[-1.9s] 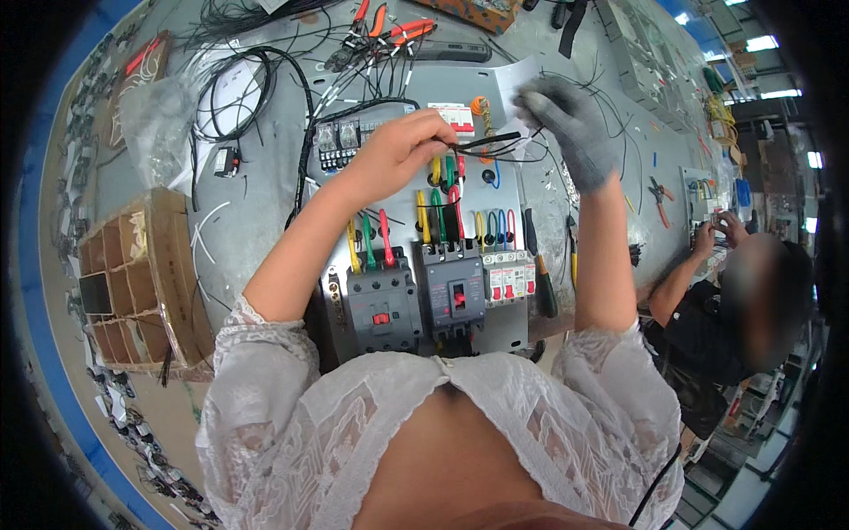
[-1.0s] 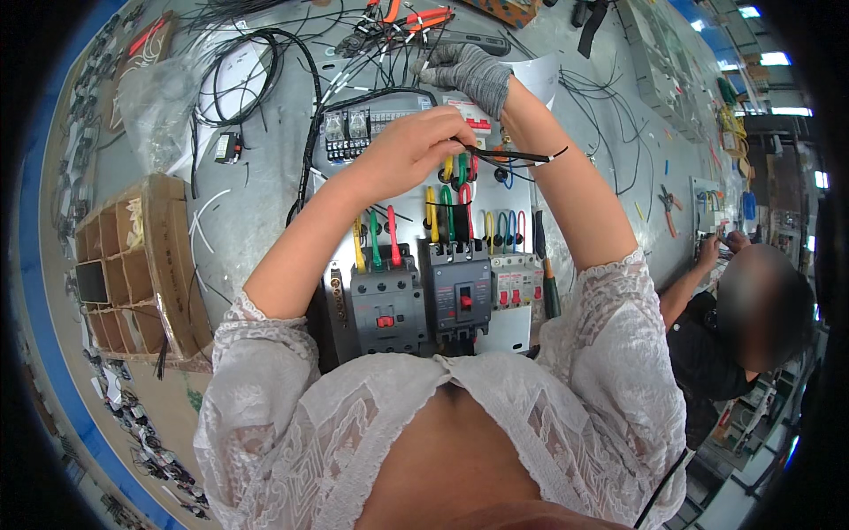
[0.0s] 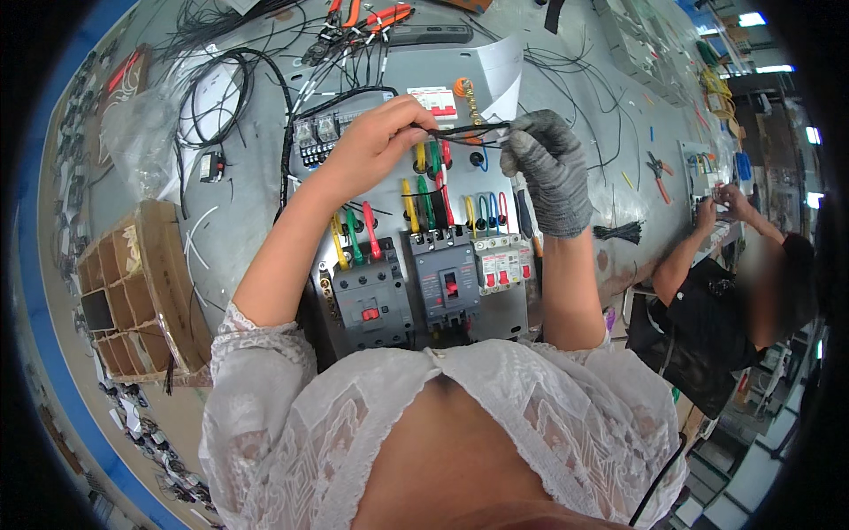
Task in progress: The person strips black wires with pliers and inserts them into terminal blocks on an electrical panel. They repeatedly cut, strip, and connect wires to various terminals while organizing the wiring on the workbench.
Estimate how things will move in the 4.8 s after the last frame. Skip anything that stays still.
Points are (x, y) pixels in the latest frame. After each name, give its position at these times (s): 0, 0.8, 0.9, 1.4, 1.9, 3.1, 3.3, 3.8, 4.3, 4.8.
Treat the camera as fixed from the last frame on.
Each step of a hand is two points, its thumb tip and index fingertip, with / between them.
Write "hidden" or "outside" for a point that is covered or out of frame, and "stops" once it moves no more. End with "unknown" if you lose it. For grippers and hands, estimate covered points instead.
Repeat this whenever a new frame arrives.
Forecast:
black wire bundle: (438, 134) (455, 147) (460, 151) (449, 143) (426, 129) (426, 129) (424, 130) (426, 129) (450, 134) (453, 139)
left hand: (419, 133)/(429, 127) (474, 168)/(475, 157) (473, 170)/(475, 161) (449, 151)/(462, 143) (374, 88)/(383, 84) (379, 93)/(379, 89) (379, 93)/(380, 89) (378, 91)/(382, 86) (436, 136)/(444, 122) (438, 141)/(437, 132)
right hand: (517, 137)/(514, 129) (490, 170)/(499, 159) (495, 171)/(500, 164) (495, 180)/(502, 170) (480, 175)/(478, 170) (475, 187)/(472, 186) (474, 191)/(473, 191) (483, 192)/(481, 192) (529, 181)/(527, 174) (550, 164)/(545, 156)

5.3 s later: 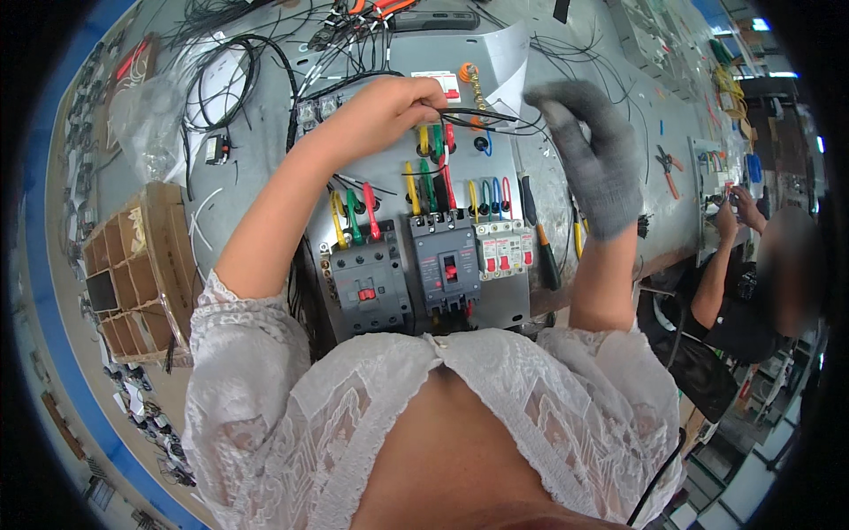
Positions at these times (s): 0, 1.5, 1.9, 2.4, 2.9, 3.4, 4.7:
black wire bundle: (448, 113) (413, 99) (416, 98) (421, 93) (423, 103) (412, 103) (412, 109)
left hand: (433, 114)/(435, 107) (371, 67)/(375, 56) (369, 61)/(374, 50) (379, 59)/(383, 49) (382, 56)/(386, 50) (374, 70)/(387, 62) (368, 57)/(375, 54)
right hand: (548, 102)/(543, 88) (428, 48)/(437, 48) (398, 75)/(406, 66) (394, 66)/(412, 59) (396, 60)/(408, 53) (397, 79)/(405, 76) (402, 79)/(414, 70)

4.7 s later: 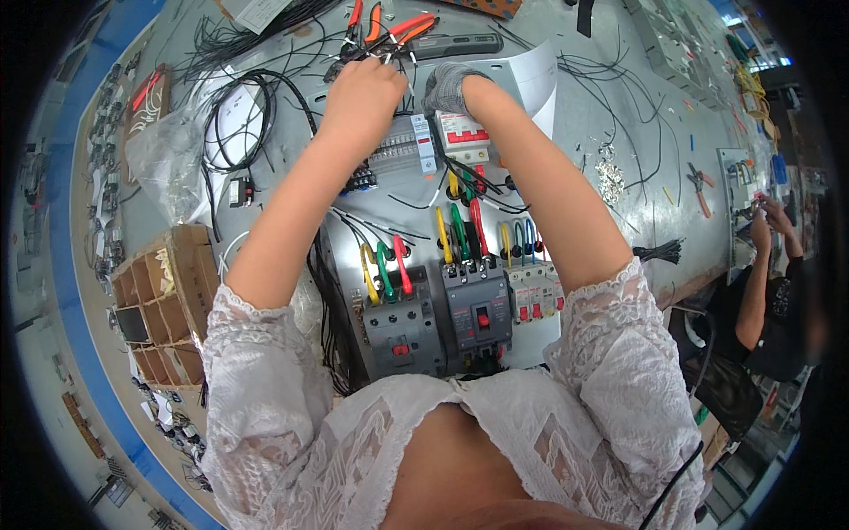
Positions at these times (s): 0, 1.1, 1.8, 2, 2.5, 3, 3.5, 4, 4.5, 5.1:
left hand: (389, 92)/(396, 88) (371, 128)/(375, 119) (390, 139)/(391, 128) (394, 139)/(394, 127) (365, 123)/(378, 117) (379, 116)/(368, 121) (316, 173)/(312, 158) (319, 178)/(314, 149) (318, 179)/(307, 148) (383, 158)/(398, 142)
right hand: (427, 110)/(439, 98) (423, 114)/(424, 111) (409, 110)/(414, 99) (412, 108)/(411, 100) (414, 114)/(417, 101) (413, 114)/(417, 100) (409, 111)/(415, 100) (410, 111)/(418, 98) (418, 93)/(421, 88) (443, 174)/(452, 157)

